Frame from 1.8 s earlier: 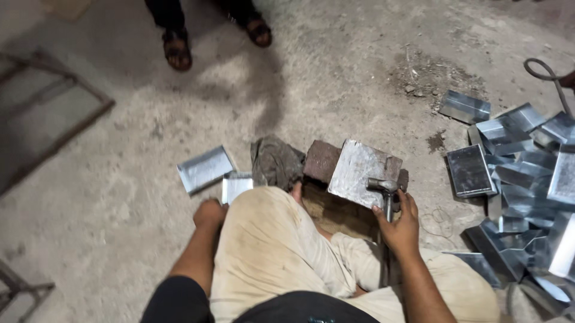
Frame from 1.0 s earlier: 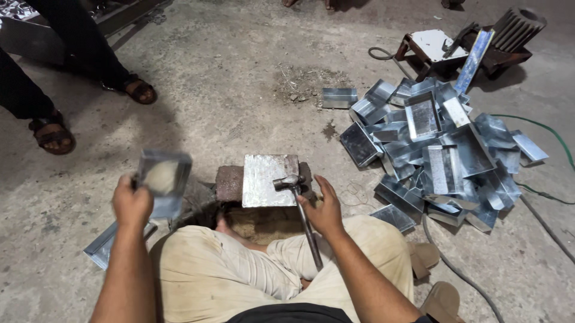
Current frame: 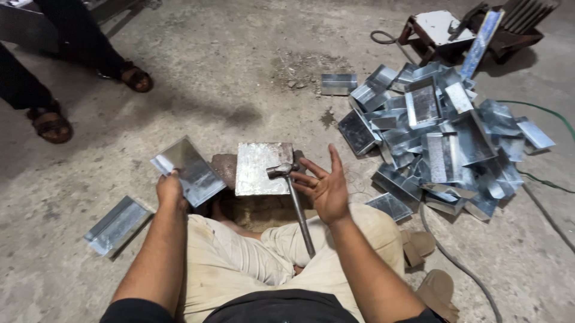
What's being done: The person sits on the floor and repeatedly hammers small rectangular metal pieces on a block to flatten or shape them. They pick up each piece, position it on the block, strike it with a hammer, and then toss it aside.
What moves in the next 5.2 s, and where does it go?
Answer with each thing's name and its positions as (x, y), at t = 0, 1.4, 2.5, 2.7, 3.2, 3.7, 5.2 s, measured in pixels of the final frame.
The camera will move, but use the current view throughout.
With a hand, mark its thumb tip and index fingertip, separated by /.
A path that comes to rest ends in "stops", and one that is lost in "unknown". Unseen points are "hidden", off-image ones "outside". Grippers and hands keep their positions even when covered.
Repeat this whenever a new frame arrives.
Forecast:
ball-peen hammer: (296, 197) (296, 197) (311, 170) (314, 155) (293, 155) (305, 130) (328, 145)
rectangular sheet-metal tray: (188, 171) (193, 173) (243, 169) (242, 168) (241, 165) (270, 166) (249, 169)
left hand: (174, 174)/(176, 171) (177, 169)/(180, 168) (249, 160)/(250, 155) (247, 159)/(249, 157) (246, 158)/(249, 156) (252, 171)/(246, 153) (261, 192)/(248, 149)
right hand: (342, 171)/(330, 147) (331, 166)/(328, 158) (314, 192)/(321, 173) (318, 178)/(328, 154) (306, 173)/(307, 152) (319, 160)/(325, 135) (329, 170)/(338, 155)

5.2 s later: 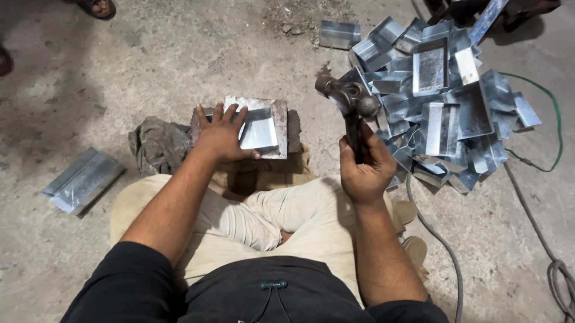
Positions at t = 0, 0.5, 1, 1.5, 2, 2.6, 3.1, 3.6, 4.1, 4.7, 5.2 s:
ball-peen hammer: (351, 117) (310, 135) (385, 127) (313, 135) (295, 135) (313, 139) (325, 132) (370, 97) (293, 75) (437, 55) (323, 115)
rectangular sheet-metal tray: (244, 130) (246, 131) (231, 147) (244, 130) (244, 126) (241, 134) (240, 131) (271, 130) (269, 130) (244, 124) (239, 127)
left hand: (257, 157)/(243, 107) (251, 158)/(244, 108) (238, 138)/(230, 150) (247, 158)/(237, 110) (246, 154)/(241, 106) (234, 157)/(238, 111) (241, 128)/(248, 115) (237, 132)/(244, 110) (250, 131)/(248, 112) (244, 117)/(250, 114) (239, 121)/(247, 113)
right hand: (344, 143)/(357, 127) (317, 155)/(318, 134) (335, 133)/(349, 119) (315, 153)/(320, 134) (301, 154)/(302, 135) (316, 157)/(319, 140) (323, 152)/(331, 133) (364, 127)/(377, 110) (298, 105)/(294, 98) (394, 96)/(429, 68) (323, 135)/(328, 112)

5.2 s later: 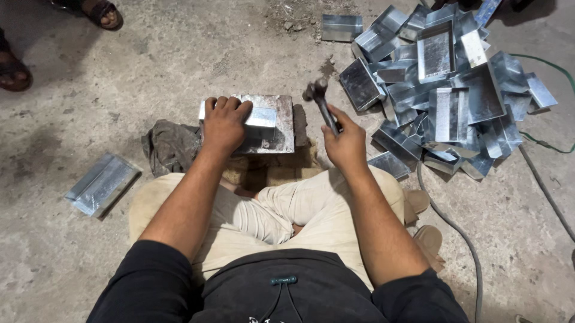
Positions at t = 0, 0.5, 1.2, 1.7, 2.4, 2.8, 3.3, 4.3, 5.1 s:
ball-peen hammer: (323, 107) (317, 111) (310, 122) (427, 128) (347, 99) (295, 111) (311, 131) (321, 144) (322, 104)
rectangular sheet-metal tray: (240, 121) (243, 128) (240, 129) (230, 145) (243, 122) (242, 119) (240, 121) (237, 118) (250, 124)
left hand: (239, 115)/(248, 107) (258, 137)/(244, 100) (243, 153)/(240, 104) (236, 133)/(218, 119) (244, 149)/(242, 101) (244, 148)/(240, 100) (258, 133)/(232, 97) (253, 149)/(257, 110) (259, 150)/(244, 100)
right hand: (324, 127)/(329, 104) (320, 134)/(327, 115) (317, 144)/(323, 121) (354, 124)/(376, 107) (337, 130)/(347, 116) (302, 137)/(305, 118) (314, 147)/(317, 133) (315, 147)/(322, 134) (320, 131)/(329, 116)

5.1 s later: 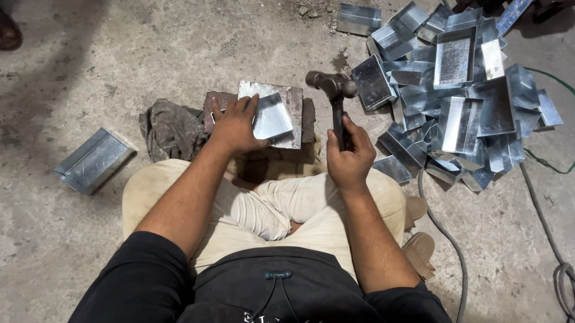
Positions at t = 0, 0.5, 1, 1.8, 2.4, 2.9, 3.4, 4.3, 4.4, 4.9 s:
ball-peen hammer: (337, 106) (303, 101) (316, 134) (314, 132) (307, 151) (309, 158) (309, 158) (302, 157) (301, 157) (311, 159)
rectangular sheet-metal tray: (258, 118) (258, 121) (259, 120) (257, 122) (248, 127) (257, 175) (509, 61) hidden hidden hidden
rectangular sheet-metal tray: (94, 161) (94, 161) (94, 161) (94, 161) (94, 161) (94, 161) (94, 161) (93, 167) (96, 172) (145, 126)
left hand: (265, 146)/(254, 93) (263, 149)/(258, 97) (263, 148)/(260, 97) (260, 148)/(258, 98) (250, 148)/(242, 101) (251, 185)/(274, 140) (208, 105)/(208, 91) (144, 192)/(117, 175) (137, 189)/(120, 179) (146, 131)/(143, 129)
right hand: (331, 133)/(341, 119) (306, 123)/(309, 104) (322, 151)/(320, 132) (317, 154)/(317, 135) (302, 153)/(308, 137) (300, 186)/(287, 156) (496, 111)/(558, 77) (302, 172)/(307, 156) (303, 171)/(307, 155) (308, 167)/(317, 151)

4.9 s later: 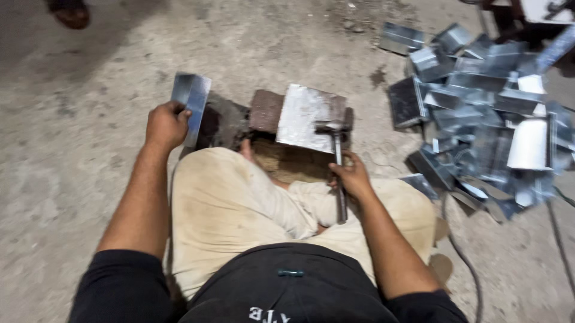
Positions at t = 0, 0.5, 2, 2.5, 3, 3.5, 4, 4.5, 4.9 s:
ball-peen hammer: (338, 157) (339, 150) (351, 117) (351, 127) (509, 64) (390, 99) (384, 92) (422, 112) (410, 103)
rectangular sheet-metal tray: (190, 106) (284, 95) (292, 93) (292, 96) (303, 80) (305, 78) (305, 76) (280, 118) (275, 120)
left hand: (187, 112)/(184, 110) (276, 118)/(283, 113) (288, 125)/(289, 75) (287, 128)/(284, 76) (303, 121)/(286, 62) (304, 118)/(284, 60) (302, 116)/(282, 60) (288, 112)/(271, 97) (284, 110)/(264, 93)
right hand: (332, 166)/(342, 152) (338, 167)/(333, 158) (350, 162)/(354, 142) (351, 165)/(355, 146) (436, 145)/(461, 132) (380, 161)/(391, 140) (367, 150)/(380, 131) (387, 142)/(406, 123) (380, 119)/(384, 108)

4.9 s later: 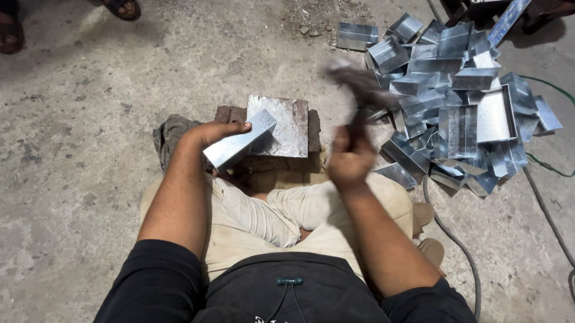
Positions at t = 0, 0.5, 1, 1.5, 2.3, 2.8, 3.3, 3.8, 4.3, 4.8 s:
ball-peen hammer: (359, 112) (301, 128) (312, 140) (339, 118) (298, 61) (277, 93) (338, 127) (332, 114) (281, 119) (290, 120)
rectangular sheet-metal tray: (240, 141) (240, 140) (255, 138) (278, 114) (282, 118) (282, 117) (255, 145) (248, 102) stops
left hand: (250, 128)/(229, 112) (250, 128)/(226, 107) (242, 125)/(238, 123) (261, 122)/(254, 102) (267, 126)/(258, 107) (266, 127)/(257, 107) (260, 132)/(260, 131) (248, 114)/(228, 84) stops
right hand: (340, 127)/(342, 116) (306, 146)/(310, 126) (313, 161)/(318, 145) (339, 143)/(348, 118) (302, 109)/(303, 83) (286, 126)/(284, 95) (330, 140)/(342, 120) (327, 141)/(341, 121) (292, 144)/(292, 124) (293, 146)/(295, 128)

